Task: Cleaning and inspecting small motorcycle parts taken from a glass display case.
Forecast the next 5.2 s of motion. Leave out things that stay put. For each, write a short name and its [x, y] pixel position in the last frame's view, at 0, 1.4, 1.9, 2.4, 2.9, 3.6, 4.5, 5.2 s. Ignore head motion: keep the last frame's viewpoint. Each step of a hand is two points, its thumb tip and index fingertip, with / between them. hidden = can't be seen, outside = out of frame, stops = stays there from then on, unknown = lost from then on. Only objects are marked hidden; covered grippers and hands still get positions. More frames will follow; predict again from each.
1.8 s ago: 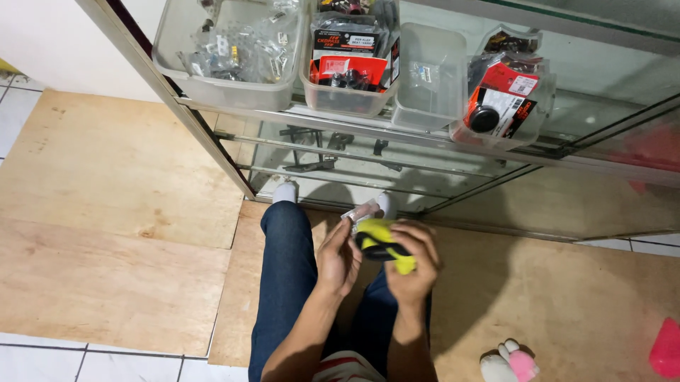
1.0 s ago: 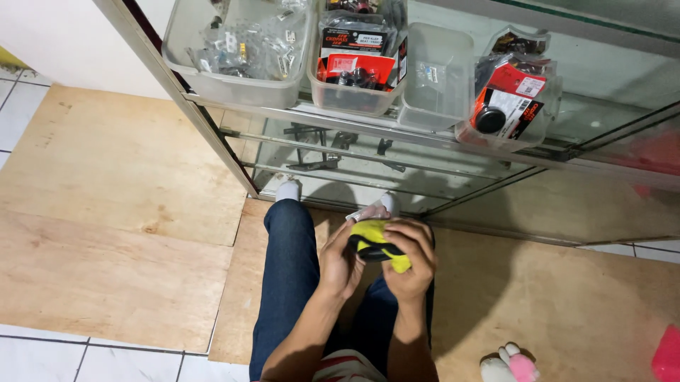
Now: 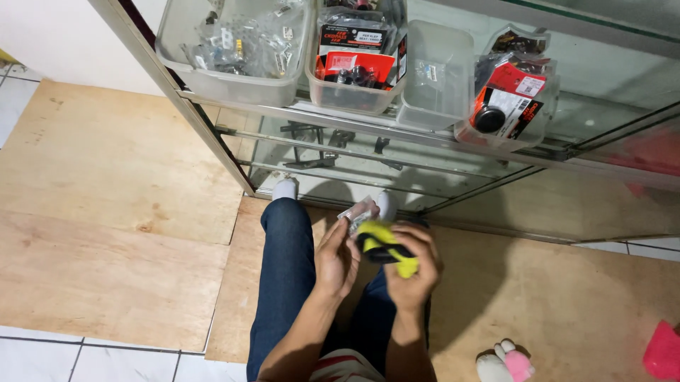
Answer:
yellow and black cloth: [385, 246] [393, 234] [373, 246] [385, 250] [408, 236] [374, 251] [409, 226] [413, 237]
right hand: [388, 240]/[402, 229] [397, 237]/[403, 222] [385, 243]/[389, 230] [395, 248]/[406, 232] [410, 240]/[421, 224] [384, 247]/[394, 233] [410, 233]/[419, 217] [410, 239]/[425, 225]

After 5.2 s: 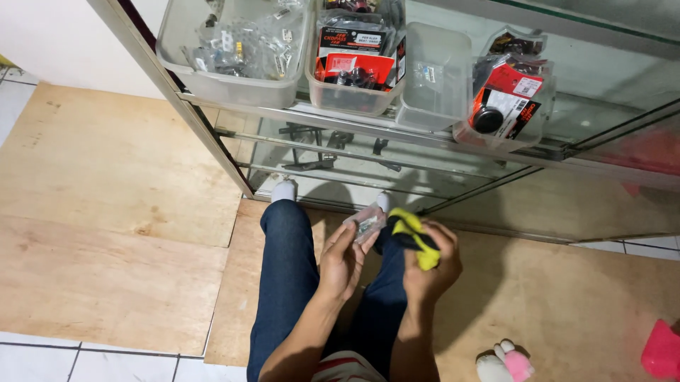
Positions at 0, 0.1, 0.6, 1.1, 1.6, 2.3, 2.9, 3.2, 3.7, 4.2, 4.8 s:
yellow and black cloth: [412, 237] [385, 247] [407, 235] [424, 229] [409, 224] [413, 230] [412, 227] [372, 238] [365, 251] [387, 244] [384, 246]
clear packet of silver parts: [365, 223] [362, 215] [361, 219] [362, 222] [363, 222] [366, 222] [362, 221] [362, 210] [364, 214] stops
right hand: [410, 238]/[424, 224] [396, 244]/[404, 230] [406, 240]/[419, 223] [418, 233]/[430, 220] [410, 231]/[418, 215] [413, 234]/[422, 220] [416, 232]/[421, 217] [385, 238]/[386, 227] [381, 248]/[382, 235] [400, 246]/[405, 230] [397, 245]/[400, 232]

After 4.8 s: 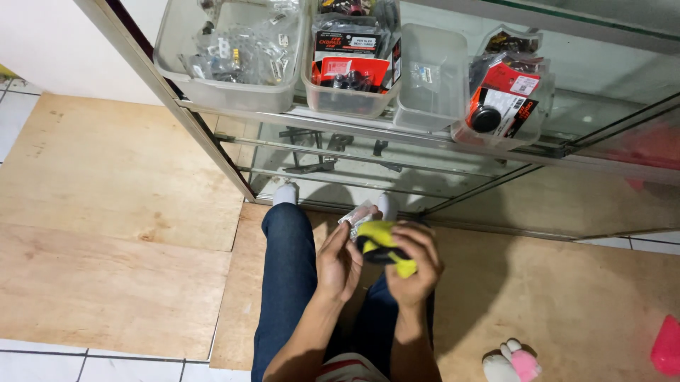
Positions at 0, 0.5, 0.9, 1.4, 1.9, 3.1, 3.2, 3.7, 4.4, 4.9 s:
yellow and black cloth: [382, 245] [412, 230] [400, 231] [384, 243] [386, 246] [410, 234] [381, 248] [419, 228] [417, 230] [398, 228]
right hand: [396, 244]/[398, 231] [415, 234]/[422, 221] [407, 237]/[409, 220] [395, 242]/[399, 230] [394, 241]/[402, 227] [406, 237]/[420, 222] [387, 245]/[397, 232] [415, 236]/[426, 218] [415, 238]/[425, 219] [402, 235]/[408, 217]

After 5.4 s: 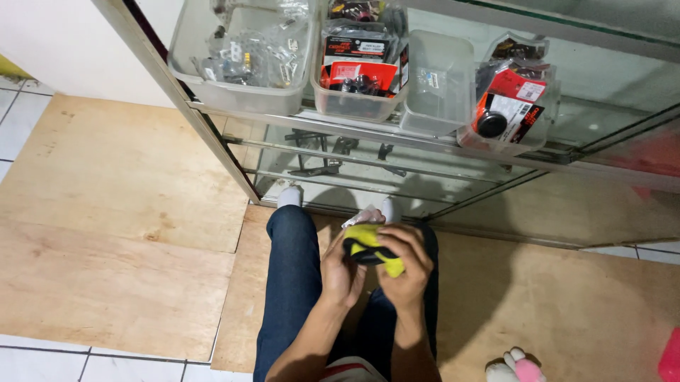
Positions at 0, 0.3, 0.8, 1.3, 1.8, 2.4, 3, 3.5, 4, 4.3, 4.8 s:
yellow and black cloth: [371, 247] [421, 228] [415, 230] [375, 238] [398, 240] [389, 244] [379, 241] [401, 242] [379, 251] [402, 235] [386, 247]
clear packet of silver parts: [363, 218] [368, 224] [376, 229] [361, 213] [364, 225] [360, 220] [361, 215] [361, 224] [363, 218] [364, 224] [358, 219]
left hand: [347, 231]/[365, 218] [352, 227]/[371, 216] [362, 232]/[378, 221] [344, 225]/[364, 210] [348, 227]/[367, 212] [345, 224]/[363, 211] [346, 225]/[365, 212] [347, 226]/[364, 214] [345, 226]/[363, 214] [348, 228]/[364, 216] [343, 225]/[361, 215]
right hand: [381, 248]/[382, 235] [422, 238]/[430, 219] [418, 241]/[426, 220] [384, 250]/[385, 226] [397, 251]/[403, 227] [388, 254]/[393, 231] [385, 253]/[387, 227] [395, 254]/[401, 231] [382, 262]/[385, 236] [399, 246]/[411, 224] [386, 258]/[392, 233]

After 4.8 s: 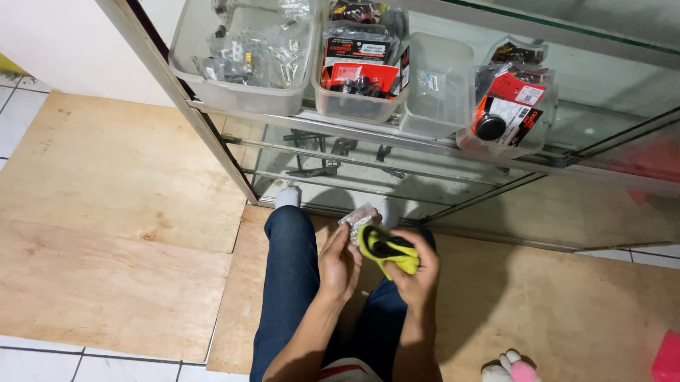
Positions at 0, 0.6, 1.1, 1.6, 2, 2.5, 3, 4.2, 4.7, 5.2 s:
yellow and black cloth: [387, 248] [379, 248] [373, 245] [376, 245] [401, 220] [375, 216] stops
clear packet of silver parts: [359, 220] [361, 217] [360, 215] [361, 214] [394, 178] hidden hidden [424, 79] stops
clear packet with yellow part: [243, 56] [243, 56] [243, 56] [243, 56] [243, 56] [243, 56] [243, 56] hidden [298, 155] [352, 219]
left hand: [344, 226]/[362, 216] [344, 227]/[363, 215] [344, 226]/[362, 211] [346, 225]/[364, 211] [387, 175]/[397, 164] [417, 74]/[418, 72] [419, 78]/[422, 73] unknown
right hand: [387, 259]/[393, 234] [380, 257]/[386, 233] [376, 255]/[381, 232] [380, 255]/[388, 229] [397, 231]/[408, 211] [374, 225]/[377, 208] [373, 225]/[378, 209] [376, 228]/[382, 211] stops

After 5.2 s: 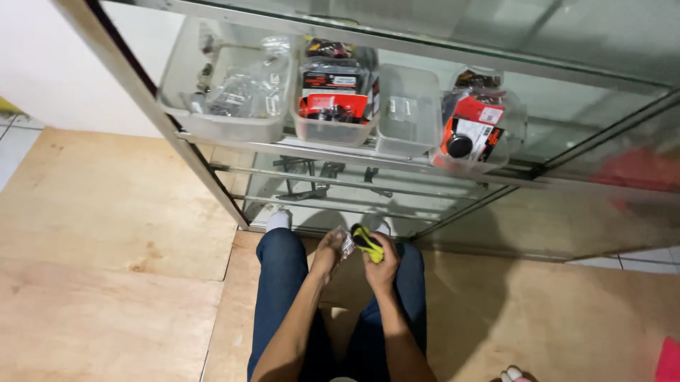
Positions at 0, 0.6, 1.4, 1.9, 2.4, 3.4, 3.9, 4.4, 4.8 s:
yellow and black cloth: [367, 242] [358, 247] [384, 258] [379, 256] [379, 255] [387, 248] [378, 251] [361, 263] [357, 270]
left hand: [337, 234]/[344, 228] [337, 233]/[349, 223] [341, 236]/[356, 221] [338, 239]/[354, 223] [339, 240]/[357, 226] stops
right hand: [367, 251]/[374, 234] [366, 254]/[367, 241] [393, 257]/[399, 247] [391, 259]/[390, 243] [387, 259]/[387, 245] [392, 255]/[393, 240] [380, 258]/[382, 244] [368, 267]/[366, 251] [367, 268]/[370, 255]

